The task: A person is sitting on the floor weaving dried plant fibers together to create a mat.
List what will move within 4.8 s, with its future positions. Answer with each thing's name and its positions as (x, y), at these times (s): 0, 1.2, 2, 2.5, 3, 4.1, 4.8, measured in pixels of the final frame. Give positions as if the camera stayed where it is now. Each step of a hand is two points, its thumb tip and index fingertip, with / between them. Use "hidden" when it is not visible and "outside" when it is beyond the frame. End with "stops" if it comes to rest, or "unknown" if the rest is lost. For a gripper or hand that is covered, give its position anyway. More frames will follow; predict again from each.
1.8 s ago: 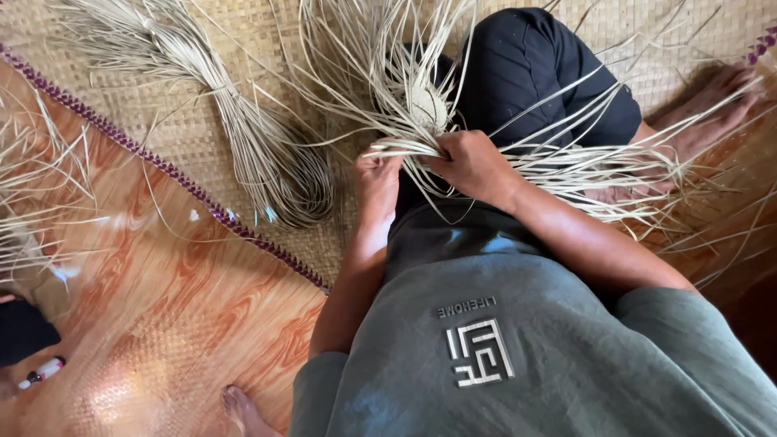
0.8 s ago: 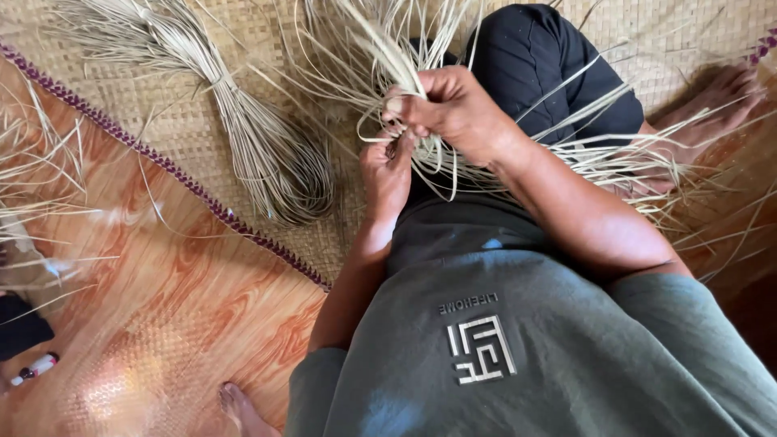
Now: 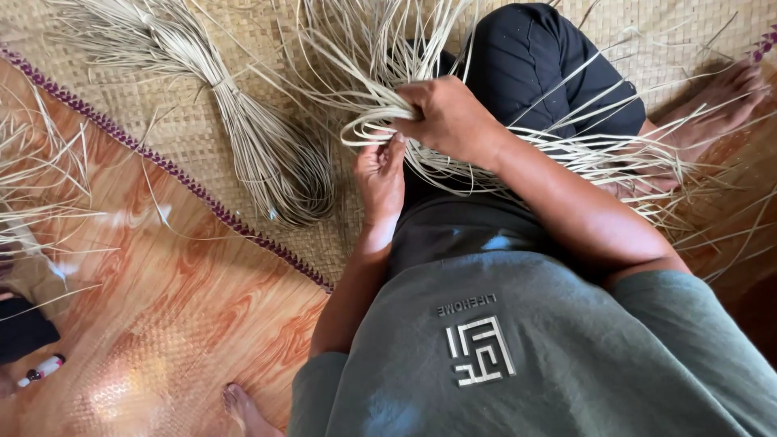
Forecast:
partly woven fiber mat with long loose strands: (410, 109) (428, 108) (418, 112) (411, 116) (413, 116) (424, 118) (429, 122)
left hand: (404, 140)/(399, 122) (413, 136)/(411, 124) (416, 135)/(411, 116) (404, 135)/(396, 118) (407, 137)/(397, 122) (423, 127)/(422, 125) (422, 133)/(420, 132)
right hand: (400, 120)/(408, 128) (440, 140)/(448, 135) (405, 104)/(419, 114) (390, 121)/(395, 119) (404, 119)/(399, 116) (432, 150)/(439, 146) (437, 150)/(449, 150)

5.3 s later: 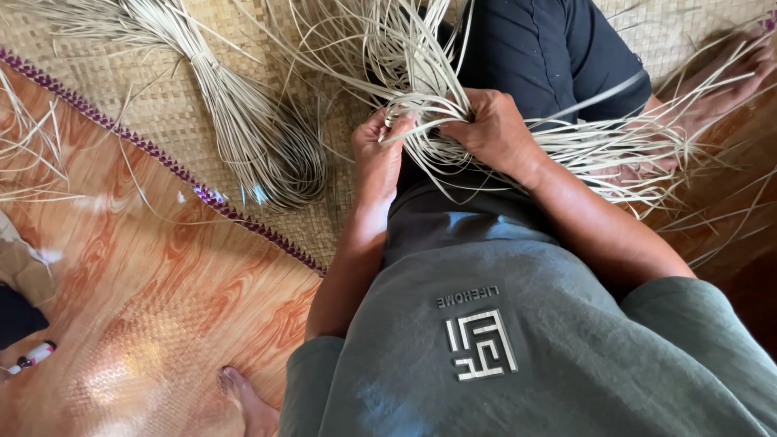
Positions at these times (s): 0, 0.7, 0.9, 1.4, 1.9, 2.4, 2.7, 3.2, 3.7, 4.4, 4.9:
partly woven fiber mat with long loose strands: (427, 100) (429, 100) (428, 99) (427, 95) (407, 79) (404, 87) (411, 93) (417, 95) (422, 93) (411, 94) (426, 96)
left hand: (418, 113)/(417, 111) (412, 121)/(410, 105) (410, 122)/(409, 108) (419, 106)/(416, 105) (414, 115)/(407, 101) (403, 120)/(397, 103) (402, 118)/(394, 97) (412, 119)/(412, 114) (413, 116)/(411, 107) (409, 127)/(400, 107) (422, 124)/(419, 124)
right hand: (431, 126)/(444, 127) (441, 132)/(444, 123) (443, 133)/(448, 119) (432, 130)/(450, 132) (397, 95)/(396, 105) (397, 101)/(403, 101) (414, 112)/(407, 97) (430, 115)/(441, 106) (426, 139)/(439, 139) (409, 112)/(409, 106) (426, 147)/(435, 144)

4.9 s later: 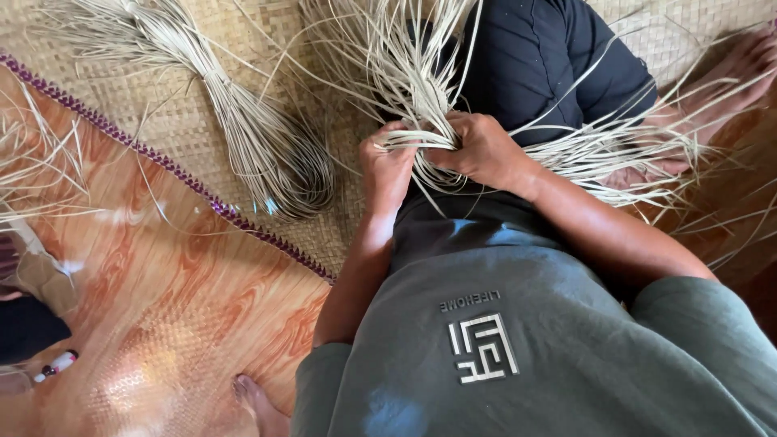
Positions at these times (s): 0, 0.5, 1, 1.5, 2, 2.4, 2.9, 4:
partly woven fiber mat with long loose strands: (427, 107) (425, 100) (423, 100) (426, 103) (429, 106) (414, 112) (426, 116) (405, 108)
left hand: (424, 134)/(421, 133) (418, 132)/(416, 123) (430, 130)/(424, 118) (422, 133)/(416, 111) (431, 115)/(424, 112) (357, 66)/(358, 64) (123, 34)/(186, 49) (410, 135)/(399, 120)
right hand: (428, 156)/(437, 153) (432, 150)/(447, 151) (419, 109)/(405, 99) (426, 131)/(414, 113) (409, 216)/(406, 163) (477, 165)/(479, 157) (626, 188)/(647, 148) (404, 131)/(401, 122)

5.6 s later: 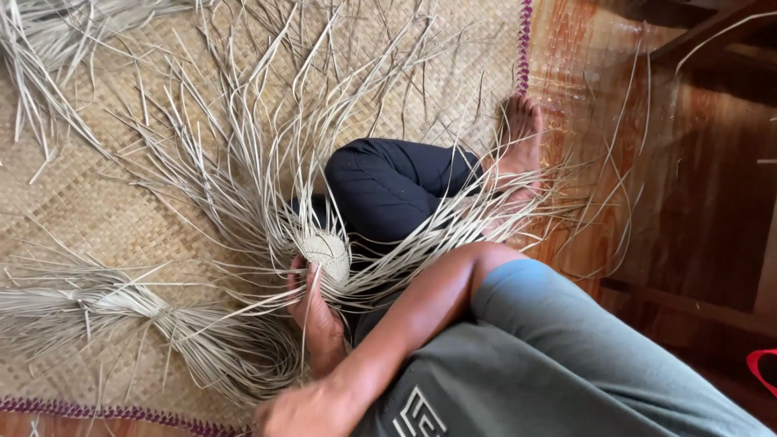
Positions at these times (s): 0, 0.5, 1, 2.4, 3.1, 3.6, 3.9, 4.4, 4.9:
partly woven fiber mat with long loose strands: (325, 256) (324, 275) (301, 278) (290, 302) (280, 311) (273, 309) (277, 303) (293, 301) (288, 304)
left hand: (312, 265)/(297, 259) (303, 283)/(288, 272) (273, 342)/(264, 338) (286, 335)/(286, 332) (289, 325)/(292, 321) (279, 329)/(277, 328) (279, 331)/(276, 329) (295, 316)/(283, 314) (289, 320)/(281, 314)
right hand: outside (314, 272)/(318, 269) (326, 256)/(316, 251) (306, 313)/(269, 314) (281, 336)/(266, 338) (258, 347)/(250, 344) (266, 329)/(265, 324) stops

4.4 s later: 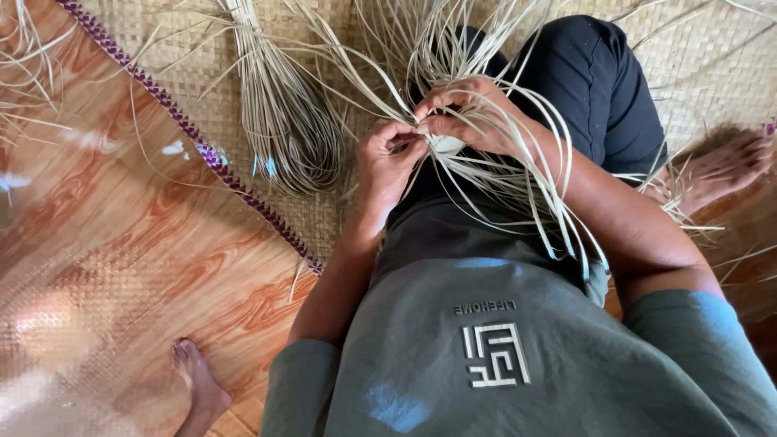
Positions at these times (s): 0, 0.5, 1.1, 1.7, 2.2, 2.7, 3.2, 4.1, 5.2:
left hand: (425, 146)/(419, 134) (425, 145)/(422, 133) (419, 139)/(427, 137) (425, 145)/(420, 134) (429, 140)/(423, 136) (434, 144)/(432, 123) (444, 143)/(444, 127) (436, 149)/(429, 136) (433, 145)/(425, 140)
right hand: (422, 135)/(420, 124) (418, 135)/(417, 126) (433, 146)/(426, 153) (425, 137)/(424, 120) (470, 164)/(442, 143) (449, 113)/(441, 116) (448, 122)/(455, 121) (435, 125)/(445, 122) (433, 135)/(444, 134)

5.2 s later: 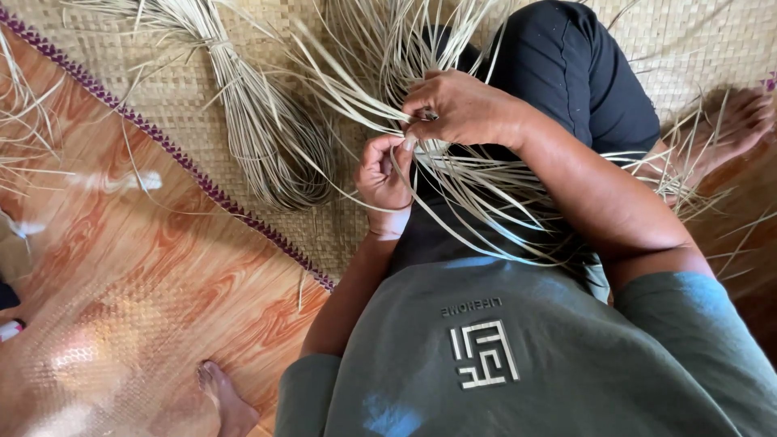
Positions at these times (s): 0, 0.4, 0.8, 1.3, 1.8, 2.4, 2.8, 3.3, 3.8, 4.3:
partly woven fiber mat with long loose strands: (430, 131) (430, 134) (434, 123) (437, 109) (426, 134) (424, 129) (424, 133) (436, 112) (430, 129) (431, 136)
left hand: (412, 146)/(403, 142) (413, 151)/(406, 141) (410, 150)/(404, 136) (409, 144)/(407, 146) (416, 150)/(412, 134) (410, 151)/(398, 137) (407, 147)/(400, 135) (409, 141)/(406, 135) (423, 150)/(421, 137) (414, 146)/(407, 134)
right hand: (410, 136)/(421, 134) (422, 117)/(410, 107) (424, 147)/(413, 130) (424, 174)/(422, 170) (393, 143)/(371, 134) (409, 131)/(403, 127) (410, 119)/(411, 108) (422, 154)/(418, 158) (403, 130)/(387, 127) (420, 128)/(413, 120)

